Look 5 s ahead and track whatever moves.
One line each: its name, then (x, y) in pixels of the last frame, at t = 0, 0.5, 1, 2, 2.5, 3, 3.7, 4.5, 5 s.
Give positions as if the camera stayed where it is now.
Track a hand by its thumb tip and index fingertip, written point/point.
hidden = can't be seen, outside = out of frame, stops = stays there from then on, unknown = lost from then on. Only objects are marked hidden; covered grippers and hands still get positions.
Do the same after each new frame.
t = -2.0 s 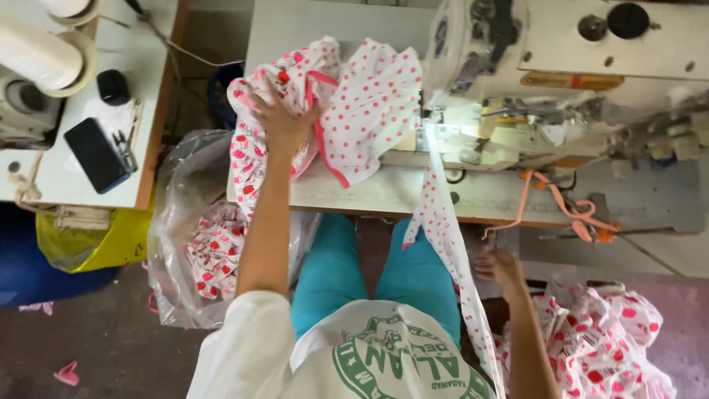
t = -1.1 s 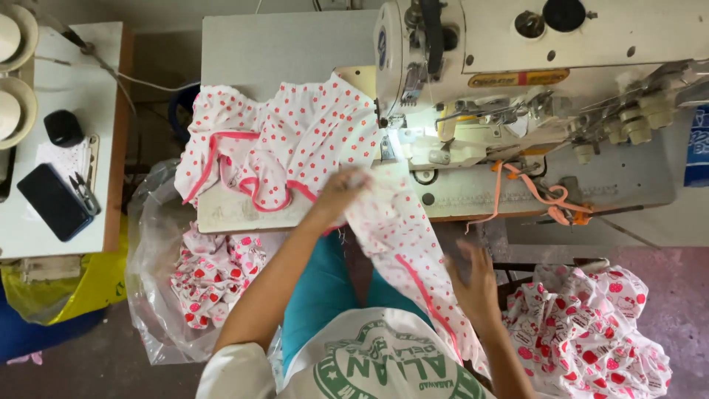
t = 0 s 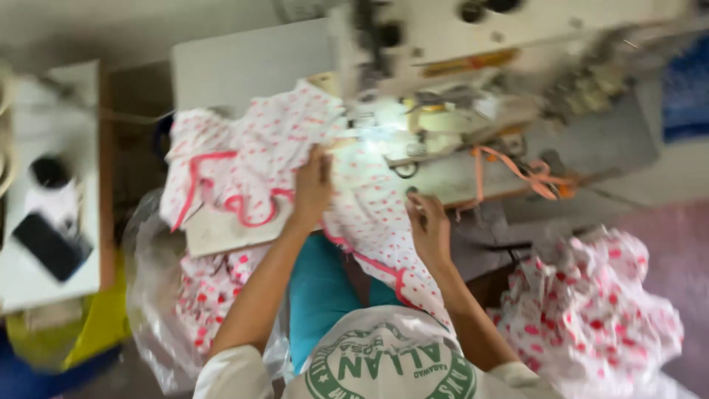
white floral garment with pink trim: (377, 227) (359, 231) (359, 216) (396, 245) (370, 229) (369, 234) (355, 193) (347, 181) (342, 162)
white floral garment with pink trim: hidden (563, 396) outside hidden hidden hidden hidden hidden hidden
left hand: (328, 161)/(325, 151) (304, 180)/(303, 178) (332, 147)/(328, 145) (326, 152)/(317, 144) (331, 152)/(324, 158) (344, 167)/(333, 168) (338, 101)/(325, 103) (288, 178)/(285, 177) (279, 118)/(276, 121)
right hand: (406, 205)/(408, 195) outside outside (455, 301)/(446, 303) (404, 186)/(404, 192) (403, 229)/(392, 240) (390, 209)/(397, 230) (391, 195)/(387, 212) (398, 221)/(396, 243)

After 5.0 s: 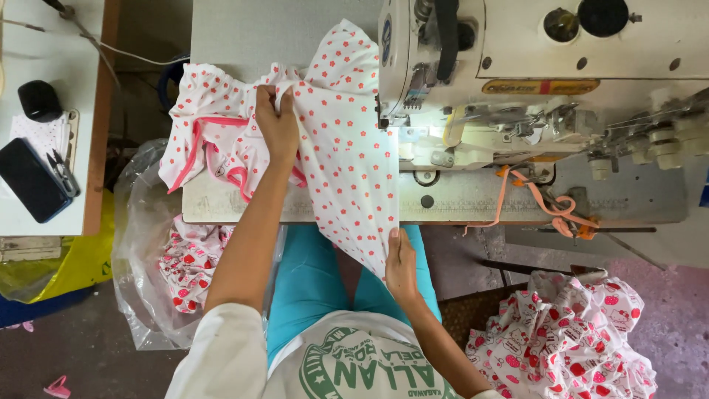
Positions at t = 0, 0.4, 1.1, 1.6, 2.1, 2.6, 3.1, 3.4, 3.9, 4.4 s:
white floral garment with pink trim: (346, 155) (344, 146) (335, 145) (341, 121) (334, 112) (315, 111) stops
white floral garment with pink trim: hidden hidden hidden hidden (419, 298) (428, 271) (328, 264) (364, 244) (372, 222) (344, 207)
left hand: (285, 92)/(281, 94) (276, 72)/(272, 69) (300, 146)/(297, 166) (297, 88)/(298, 98) (299, 57)/(299, 76) (362, 184)/(369, 190) (296, 177)/(347, 209) (360, 203)/(359, 205) (346, 210)/(346, 202) (310, 145)/(308, 149)
right hand: (394, 230)/(388, 252) (389, 195)/(390, 216) (390, 299)/(392, 286) (396, 226)/(390, 248) (393, 193)/(382, 194) (434, 245)/(442, 225) (331, 355)/(341, 337) (386, 211)/(394, 201) (405, 209)/(404, 220) (402, 205)/(391, 210)

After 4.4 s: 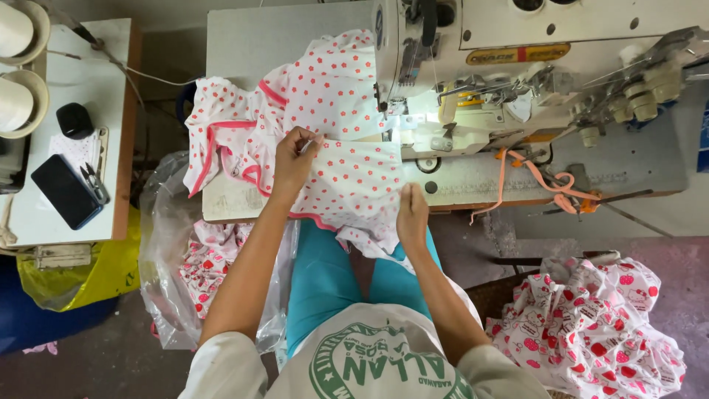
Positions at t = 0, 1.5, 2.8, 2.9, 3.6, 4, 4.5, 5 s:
white floral garment with pink trim: (354, 188) (351, 144) (346, 133) (344, 137) (343, 135) (337, 103) (326, 82) (319, 77)
white floral garment with pink trim: hidden hidden hidden hidden (423, 181) (423, 181) (423, 181) (363, 218)
left hand: (320, 137)/(319, 140) (327, 101)/(295, 78) (289, 71)/(289, 71) (347, 147)/(297, 120) (290, 134)/(289, 145) (287, 86)/(286, 97) (285, 65)/(261, 61) (331, 133)/(350, 159)
right hand: (409, 189)/(399, 196) (393, 161)/(386, 179) (394, 165)/(396, 188) (395, 158)/(390, 177) (406, 230)/(398, 249) (402, 178)/(393, 196) (470, 265)/(468, 262) (348, 304)/(343, 292)

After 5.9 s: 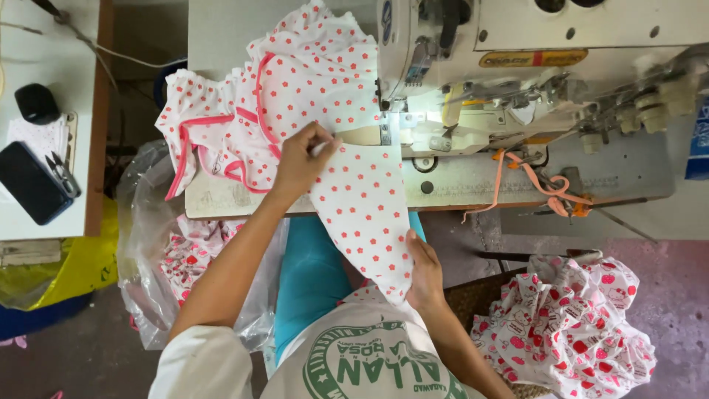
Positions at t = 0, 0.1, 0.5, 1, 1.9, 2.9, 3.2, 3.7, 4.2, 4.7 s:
white floral garment with pink trim: (366, 216) (365, 214) (360, 183) (354, 143) (348, 150) (344, 123) (341, 137) (338, 88) (335, 78) (312, 88)
white floral garment with pink trim: hidden hidden hidden hidden hidden hidden (453, 326) (444, 279) (435, 237) (459, 252)
left hand: (338, 142)/(331, 140) (344, 146)/(336, 143) (341, 110)/(328, 109) (334, 48)/(321, 54) (307, 113)/(300, 122) (312, 185)/(306, 173) (286, 146)/(284, 157) (281, 75)/(280, 85) (310, 90)/(288, 76) (271, 122)/(270, 116)
right hand: (414, 233)/(396, 239) (405, 228)/(389, 238) (397, 198)/(391, 207) (390, 204)/(389, 224) (397, 210)/(390, 228) (391, 167)/(383, 181) (397, 240)/(394, 267) (397, 181)/(390, 208) (405, 192)/(396, 192) (499, 245)/(494, 239)

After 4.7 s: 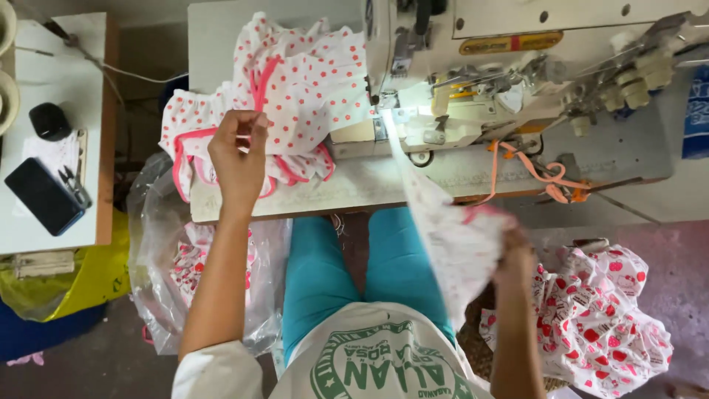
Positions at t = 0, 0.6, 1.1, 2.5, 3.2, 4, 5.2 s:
white floral garment with pink trim: (460, 244) (368, 198) (365, 207) (349, 160) (336, 129) (337, 143) (312, 99)
white floral garment with pink trim: hidden hidden hidden hidden hidden (445, 280) (431, 254)
left hand: (268, 122)/(267, 116) (332, 144)/(329, 149) (339, 138)/(334, 135) (293, 131)/(294, 143) (284, 42)/(275, 66) (285, 169)/(286, 174) (273, 113)/(235, 88)
right hand: (499, 235)/(494, 230) (401, 183)/(403, 174) (405, 223)/(393, 232) (394, 193)/(385, 207) (391, 180)/(392, 202) (400, 204)/(389, 225) (455, 265)/(456, 265)

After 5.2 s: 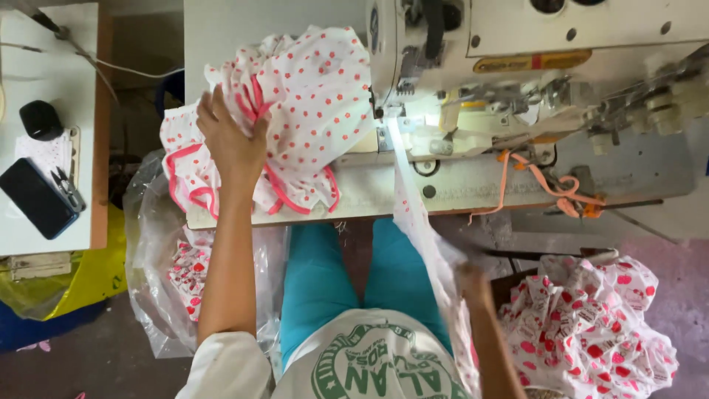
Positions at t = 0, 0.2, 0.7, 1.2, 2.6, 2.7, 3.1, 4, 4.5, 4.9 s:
white floral garment with pink trim: (310, 105) (258, 88) stops
white floral garment with pink trim: (434, 260) (488, 217) (371, 211) (368, 226) (358, 184) (358, 182) (349, 164) (342, 141) (337, 137) (325, 108)
left hand: (268, 121)/(227, 96) (306, 145)/(311, 137) (333, 153)/(331, 157) (345, 155)/(338, 150) (320, 171)/(314, 177) (315, 153)/(312, 162) (317, 101)/(311, 108) (303, 194)/(298, 194) (282, 136)/(276, 140) (275, 80)/(268, 83)
right hand: (459, 273)/(460, 272) (448, 271)/(443, 257) (404, 191)/(408, 186) (411, 237)/(399, 250) (397, 169)/(389, 187) (399, 187)/(390, 204) (400, 214)/(392, 237) (397, 174)/(388, 193) (401, 240)/(393, 260) (397, 192)/(386, 213)

